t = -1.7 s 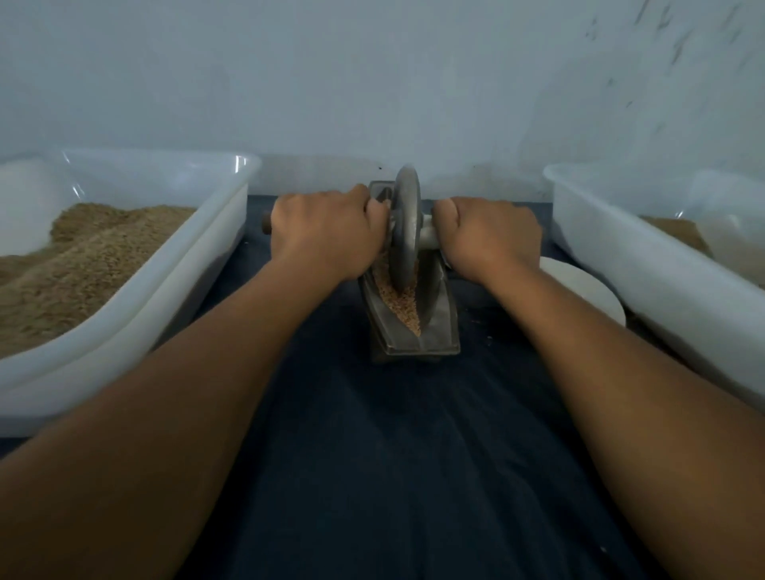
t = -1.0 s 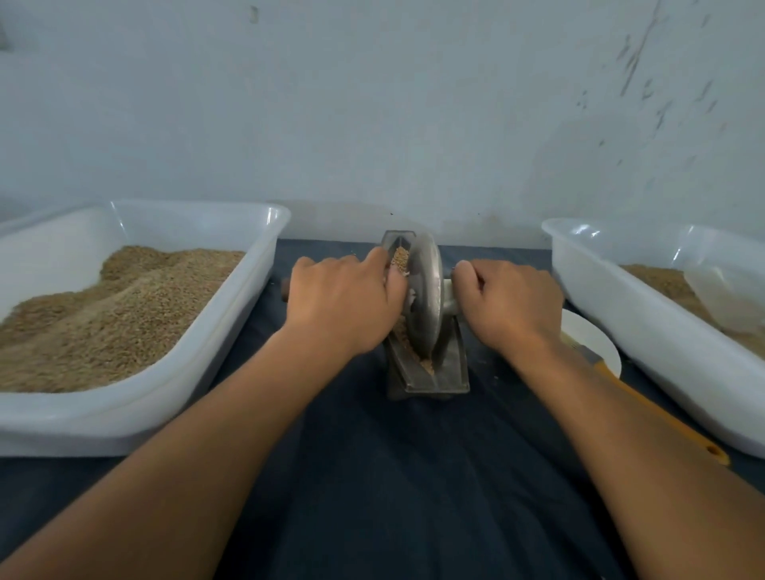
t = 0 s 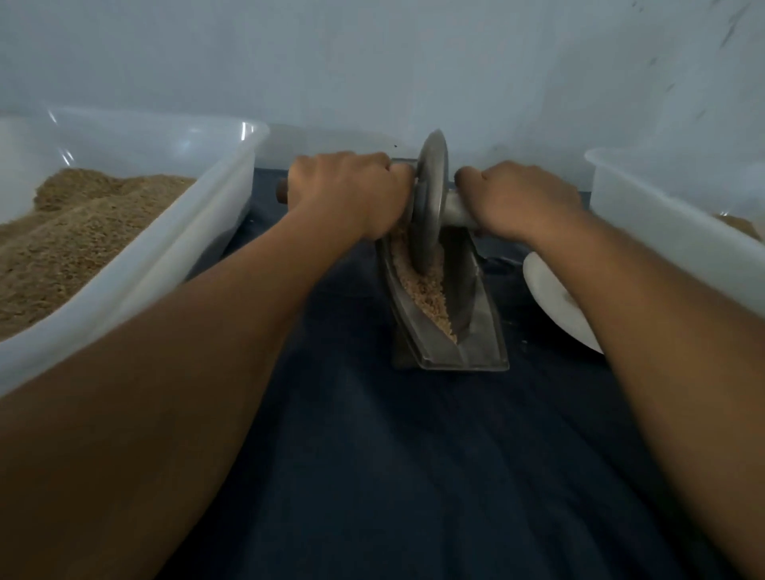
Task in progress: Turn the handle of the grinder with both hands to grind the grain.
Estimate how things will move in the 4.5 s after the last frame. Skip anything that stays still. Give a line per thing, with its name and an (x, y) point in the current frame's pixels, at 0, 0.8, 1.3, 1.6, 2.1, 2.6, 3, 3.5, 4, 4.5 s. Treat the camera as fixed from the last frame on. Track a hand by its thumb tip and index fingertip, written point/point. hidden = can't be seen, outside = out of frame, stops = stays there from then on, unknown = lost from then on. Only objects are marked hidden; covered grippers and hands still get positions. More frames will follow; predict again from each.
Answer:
metal grinding wheel with wooden handles: (429, 202) (429, 198) (433, 218) (439, 233) (444, 234) (436, 210) (424, 195) (425, 202) (429, 219) (437, 225)
left hand: (396, 160)/(376, 186) (397, 153)/(377, 168) (400, 172)/(376, 192) (404, 188)/(387, 203) (409, 187)/(386, 201) (398, 163)/(380, 182) (392, 149)/(375, 175) (390, 155)/(375, 181) (400, 174)/(384, 196) (409, 180)/(391, 201)
right hand: (468, 168)/(483, 204) (465, 166)/(484, 208) (486, 180)/(495, 234) (500, 193)/(505, 253) (507, 196)/(512, 254) (485, 170)/(484, 193) (465, 154)/(467, 192) (469, 161)/(470, 206) (480, 177)/(475, 224) (499, 180)/(494, 232)

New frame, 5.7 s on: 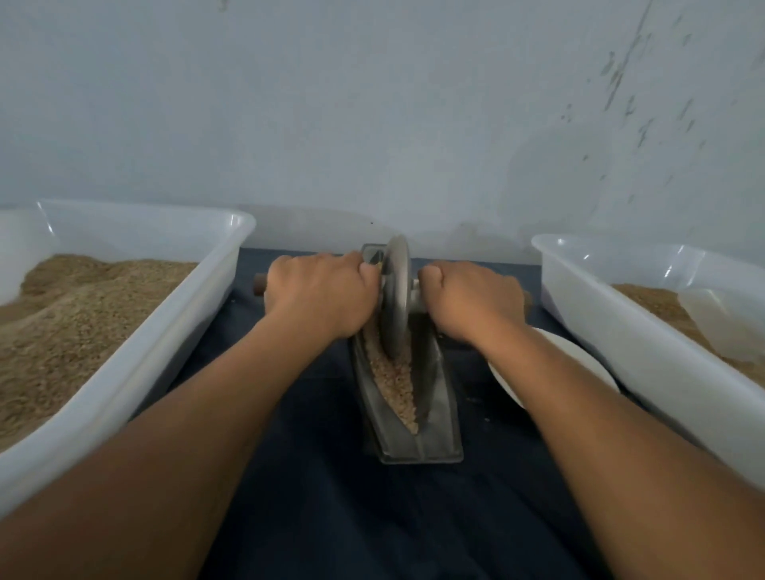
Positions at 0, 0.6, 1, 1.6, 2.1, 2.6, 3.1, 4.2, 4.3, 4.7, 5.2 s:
metal grinding wheel with wooden handles: (397, 295) (390, 273) (391, 288) (403, 316) (406, 328) (402, 309) (396, 279) (400, 302) (404, 310) (401, 323) (405, 311)
left hand: (366, 258)/(353, 279) (355, 243)/(345, 264) (352, 258)/(340, 281) (366, 282)/(346, 297) (362, 293)/(342, 316) (366, 267)/(349, 286) (366, 243)/(347, 259) (367, 268)/(346, 288) (372, 277)/(346, 295) (364, 296)/(336, 320) (373, 276)/(350, 293)
right hand: (435, 262)/(438, 293) (421, 241)/(432, 274) (430, 253)/(441, 289) (447, 284)/(453, 314) (459, 284)/(457, 312) (455, 274)/(456, 309) (430, 247)/(436, 275) (453, 273)/(455, 311) (457, 279)/(459, 316) (462, 293)/(461, 331) (458, 280)/(457, 316)

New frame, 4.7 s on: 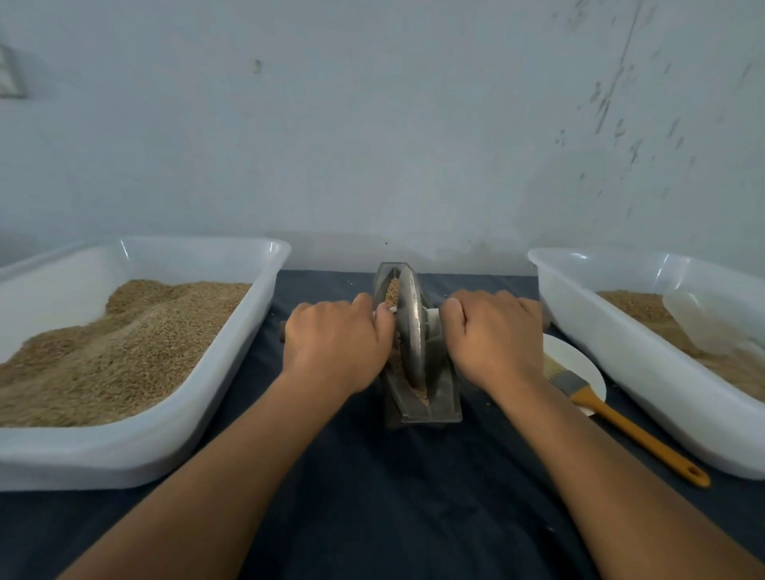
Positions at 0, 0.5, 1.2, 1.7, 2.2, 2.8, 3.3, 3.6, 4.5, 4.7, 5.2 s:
metal grinding wheel with wooden handles: (412, 325) (416, 317) (408, 289) (409, 295) (413, 316) (411, 324) (412, 307) (410, 294) (413, 307) (416, 316) (412, 329)
left hand: (383, 303)/(361, 324) (389, 288)/(371, 304) (382, 261)/(371, 276) (380, 269)/(365, 289) (386, 289)/(365, 316) (381, 298)/(362, 322) (383, 277)/(367, 301) (383, 265)/(371, 282) (383, 279)/(359, 311) (386, 286)/(359, 320) (381, 307)/(356, 337)
right hand: (461, 299)/(462, 331) (459, 290)/(460, 320) (434, 265)/(439, 289) (445, 270)/(451, 299) (456, 290)/(457, 321) (453, 291)/(458, 322) (447, 279)/(453, 310) (436, 268)/(445, 295) (449, 282)/(455, 318) (454, 288)/(461, 325) (456, 295)/(462, 329)

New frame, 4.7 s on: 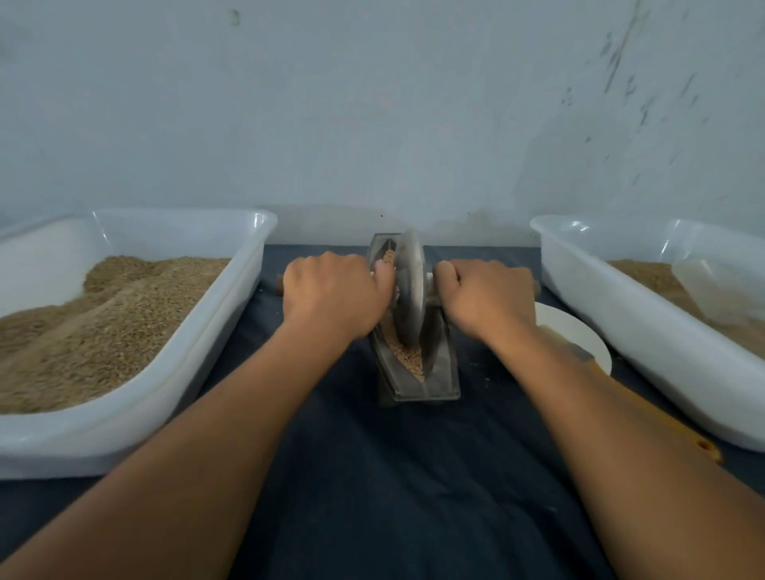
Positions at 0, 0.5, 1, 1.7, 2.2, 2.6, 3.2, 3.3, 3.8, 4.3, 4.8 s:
metal grinding wheel with wooden handles: (411, 289) (406, 302) (412, 294) (404, 265) (405, 269) (409, 290) (411, 304) (412, 304) (405, 285) (405, 270) (406, 270)
left hand: (378, 258)/(351, 295) (372, 279)/(347, 313) (383, 262)/(356, 291) (374, 233)/(362, 253) (376, 237)/(358, 259) (378, 255)/(360, 276) (381, 275)/(369, 279) (381, 274)/(368, 282) (378, 254)/(363, 272) (376, 237)/(364, 259) (374, 240)/(362, 252)
right hand: (451, 259)/(459, 299) (454, 265)/(460, 302) (454, 262)/(457, 300) (432, 235)/(443, 263) (438, 241)/(444, 275) (449, 258)/(452, 291) (459, 269)/(465, 306) (458, 268)/(464, 306) (446, 251)/(448, 283) (432, 237)/(442, 266) (436, 239)/(444, 275)

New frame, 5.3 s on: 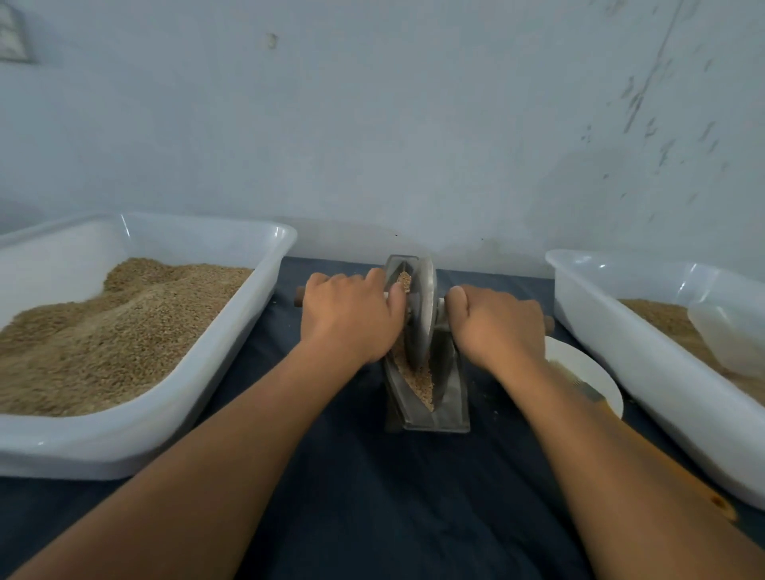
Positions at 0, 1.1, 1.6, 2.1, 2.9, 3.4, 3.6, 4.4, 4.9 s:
metal grinding wheel with wooden handles: (423, 312) (425, 317) (421, 297) (418, 282) (421, 307) (416, 321) (419, 323) (421, 300) (415, 288)
left hand: (399, 280)/(378, 281) (398, 283)/(373, 289) (393, 264)/(376, 273) (390, 256)/(376, 270) (394, 277)/(372, 290) (388, 293)/(366, 312) (389, 294)/(368, 315) (392, 266)/(378, 281) (386, 260)/(373, 275)
right hand: (467, 285)/(467, 320) (468, 291)/(468, 328) (455, 272)/(462, 307) (446, 257)/(453, 288) (460, 280)/(463, 315) (464, 296)/(466, 330) (464, 297)/(468, 331) (456, 275)/(460, 306) (445, 259)/(451, 291)

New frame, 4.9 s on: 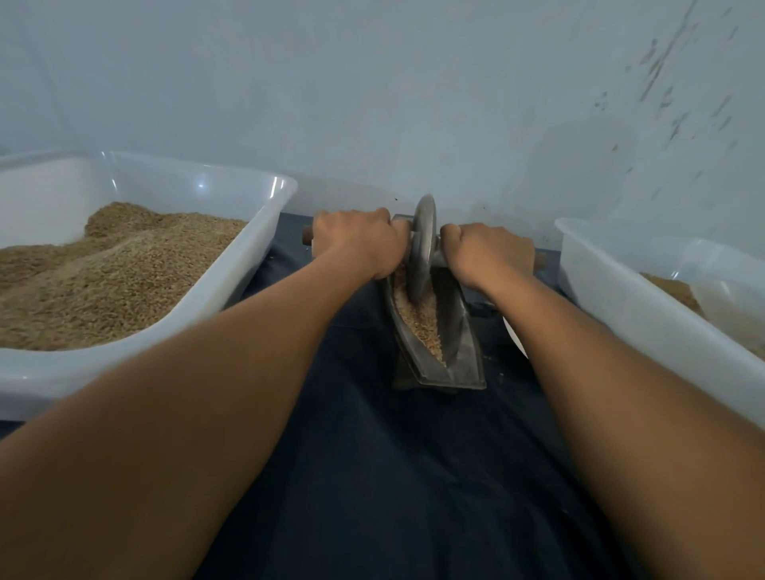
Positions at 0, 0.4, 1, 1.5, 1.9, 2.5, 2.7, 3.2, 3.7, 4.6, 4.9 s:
metal grinding wheel with wooden handles: (422, 248) (429, 257) (432, 273) (431, 279) (430, 269) (425, 253) (425, 250) (428, 261) (434, 275) (442, 286) (436, 277)
left hand: (395, 216)/(379, 233) (403, 222)/(379, 233) (408, 238)/(379, 258) (409, 246)/(375, 268) (409, 232)/(383, 249) (402, 218)/(384, 235) (402, 215)/(385, 234) (405, 225)/(384, 241) (414, 239)/(390, 238) (418, 244)/(395, 244) (414, 237)/(390, 255)
right hand: (456, 219)/(459, 253) (470, 234)/(468, 272) (475, 247)/(474, 289) (475, 251)/(473, 294) (472, 240)/(469, 283) (459, 225)/(458, 259) (460, 221)/(459, 254) (471, 235)/(467, 275) (477, 252)/(470, 286) (489, 259)/(494, 303) (479, 250)/(479, 294)

